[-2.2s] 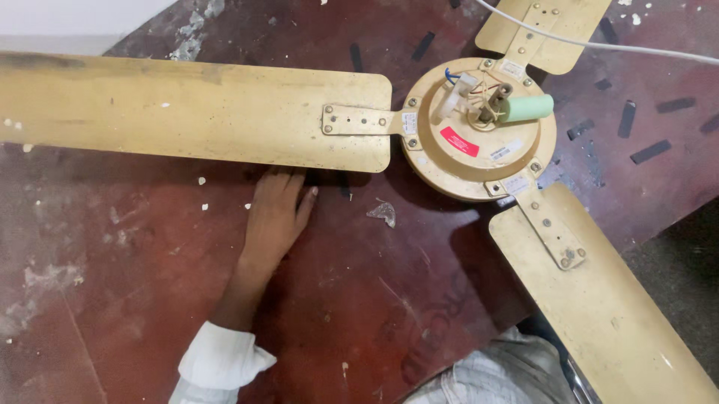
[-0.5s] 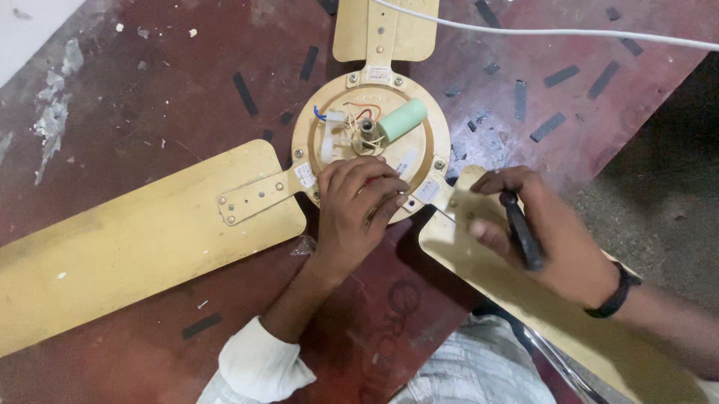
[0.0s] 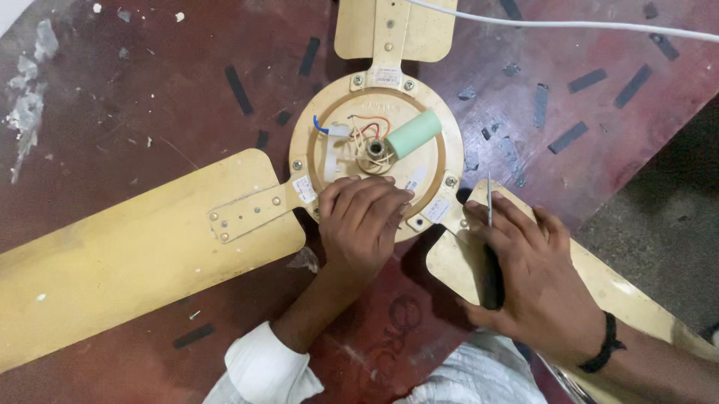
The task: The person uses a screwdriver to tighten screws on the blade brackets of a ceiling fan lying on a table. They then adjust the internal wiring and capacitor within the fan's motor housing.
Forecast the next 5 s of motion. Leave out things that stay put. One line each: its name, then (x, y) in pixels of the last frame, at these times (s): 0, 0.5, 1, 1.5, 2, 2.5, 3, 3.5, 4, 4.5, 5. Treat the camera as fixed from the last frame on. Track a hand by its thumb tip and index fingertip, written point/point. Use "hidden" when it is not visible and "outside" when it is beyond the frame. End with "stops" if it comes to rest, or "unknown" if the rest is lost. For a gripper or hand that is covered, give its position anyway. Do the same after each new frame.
black-handled screwdriver: (491, 249) (491, 245) (471, 256) (471, 262) (464, 294) (511, 266) (526, 251) (542, 246) (532, 245) (518, 236) (541, 237)
left hand: (404, 203)/(405, 192) (405, 204)/(408, 195) (397, 216)/(394, 206) (388, 219)/(388, 204) (391, 223)/(394, 206) (417, 242)/(428, 228) (422, 230)/(433, 215) (424, 232)/(436, 208) (425, 231)/(437, 202) (412, 233)/(428, 220) (426, 224)/(432, 214)
right hand: (464, 310)/(480, 226) (473, 304)/(477, 223) (483, 302)/(466, 260) (474, 283)/(466, 252) (478, 319)/(461, 288) (527, 289)/(510, 259) (533, 274)/(525, 251) (551, 270)/(541, 249) (544, 272)/(535, 249) (514, 261)/(508, 241) (542, 263)/(532, 240)

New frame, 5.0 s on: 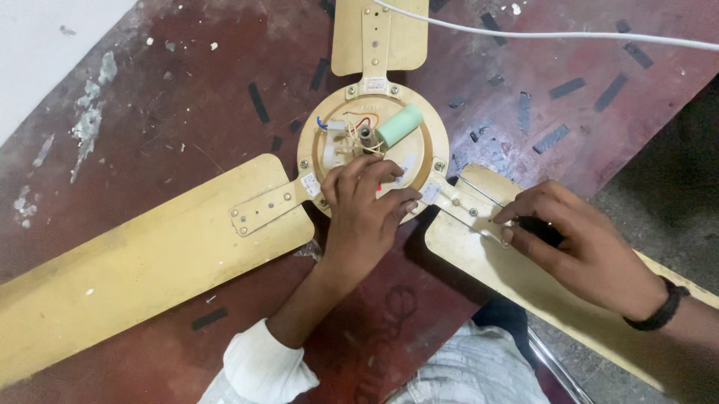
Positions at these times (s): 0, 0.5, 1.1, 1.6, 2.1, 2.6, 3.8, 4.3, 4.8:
black-handled screwdriver: (512, 214) (511, 213) (514, 215) (511, 209) (490, 210) (471, 206) (429, 204) (422, 206) (421, 203)
left hand: (408, 207)/(414, 198) (410, 205)/(417, 197) (407, 207)/(417, 198) (410, 214)/(422, 196) (421, 212)/(409, 186) (414, 204)/(405, 191) (412, 206)/(401, 197) stops
right hand: (514, 238)/(505, 218) (511, 238)/(508, 220) (514, 241)/(509, 225) (511, 241)/(503, 205) (502, 236)/(496, 206) (495, 232)/(486, 203) (462, 220)/(432, 199) (448, 228)/(431, 202) (439, 220)/(422, 193)

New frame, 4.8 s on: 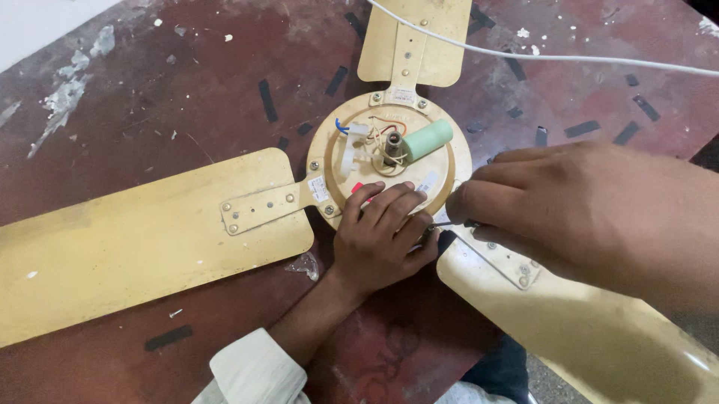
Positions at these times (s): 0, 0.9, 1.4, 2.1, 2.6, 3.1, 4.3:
black-handled screwdriver: (463, 222) (461, 207) (453, 225) (455, 217) (452, 210) (467, 209) (472, 232)
left hand: (434, 228)/(424, 216) (432, 226)/(422, 214) (432, 225)/(424, 211) (435, 223)/(430, 201) (442, 218)/(431, 201) (441, 216)/(428, 209) (434, 216)/(427, 213)
right hand: (485, 245)/(465, 212) (465, 223)/(470, 164) (463, 240)/(487, 209) (514, 243)/(457, 205) (461, 213)/(527, 189) (510, 239)/(483, 196) (542, 325)/(494, 234)

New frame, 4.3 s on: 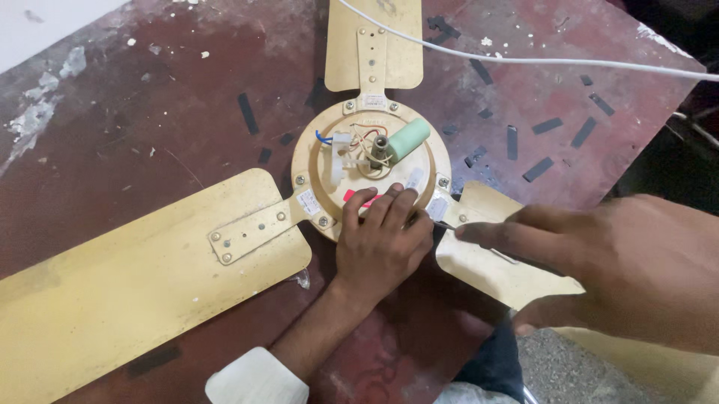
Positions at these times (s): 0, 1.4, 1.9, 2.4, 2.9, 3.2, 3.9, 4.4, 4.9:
black-handled screwdriver: (463, 232) (473, 199) (468, 201) (479, 200) (459, 201) (463, 204) (455, 211) (458, 219) (458, 225)
right hand: (539, 314)/(483, 232) (465, 225)/(494, 180) (511, 227)/(489, 181) (468, 227)/(498, 163) (490, 226)/(496, 185) (466, 228)/(521, 192) (500, 233)/(478, 197) (478, 236)/(502, 174) (504, 248)/(477, 211)

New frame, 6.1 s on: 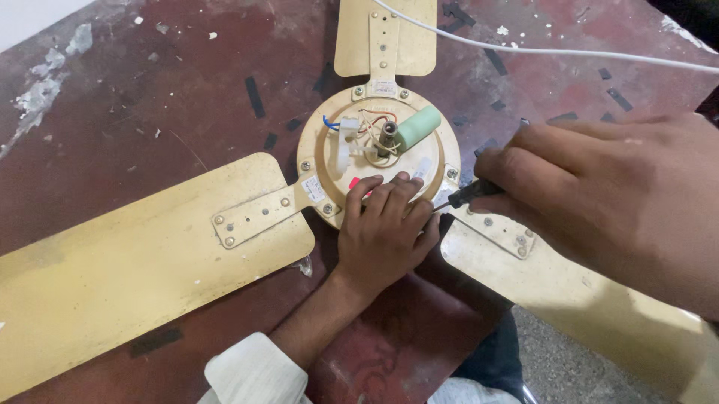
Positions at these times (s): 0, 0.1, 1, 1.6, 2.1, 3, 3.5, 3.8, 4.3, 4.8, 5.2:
black-handled screwdriver: (463, 196) (462, 189) (467, 204) (465, 219) (447, 212) (450, 222) (450, 220) (462, 222) (462, 220) (463, 224) (464, 227)
left hand: (434, 211)/(421, 205) (433, 211)/(420, 204) (434, 212)/(423, 202) (416, 215)/(435, 181) stops
right hand: (494, 218)/(493, 166) (480, 203)/(495, 158) (543, 235)/(473, 179) (480, 239)/(488, 217) (530, 239)/(521, 204) (522, 248)/(513, 221) (523, 253)/(519, 225) (505, 246)/(503, 228) (522, 243)/(530, 223) (517, 249)/(515, 225) (499, 249)/(488, 234)

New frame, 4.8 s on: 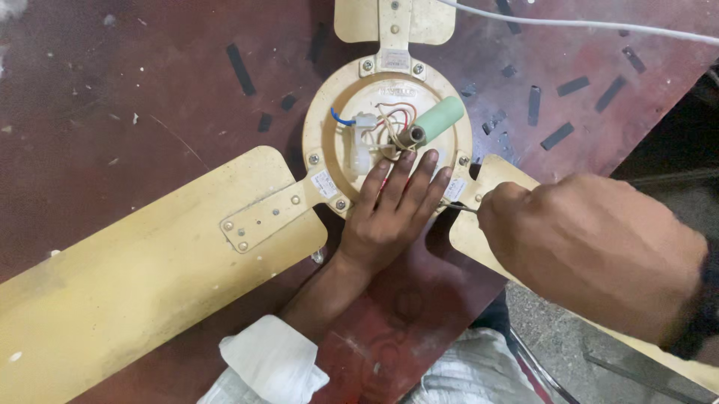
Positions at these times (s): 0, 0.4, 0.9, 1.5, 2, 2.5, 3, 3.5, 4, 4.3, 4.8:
black-handled screwdriver: (475, 211) (477, 214) (508, 217) (457, 257) (442, 281) (437, 290) (398, 348) (258, 313) (334, 317) (339, 355) (540, 365)
left hand: (426, 191)/(443, 165) (427, 197)/(445, 167) (427, 226)/(441, 181) (422, 222)/(441, 192) (412, 233)/(441, 203) (413, 234)/(442, 206) (296, 317)/(287, 296) outside outside (271, 403)/(260, 392) (364, 244)/(356, 213)
right hand: (529, 236)/(528, 212) (512, 237)/(501, 220) (512, 242)/(521, 221) (484, 287)/(466, 239) (465, 291)/(445, 258) (465, 302)/(448, 274) (411, 368)/(404, 327) (262, 329)/(256, 302) (324, 336)/(324, 309) (336, 363)/(333, 351) (527, 376)/(528, 353)

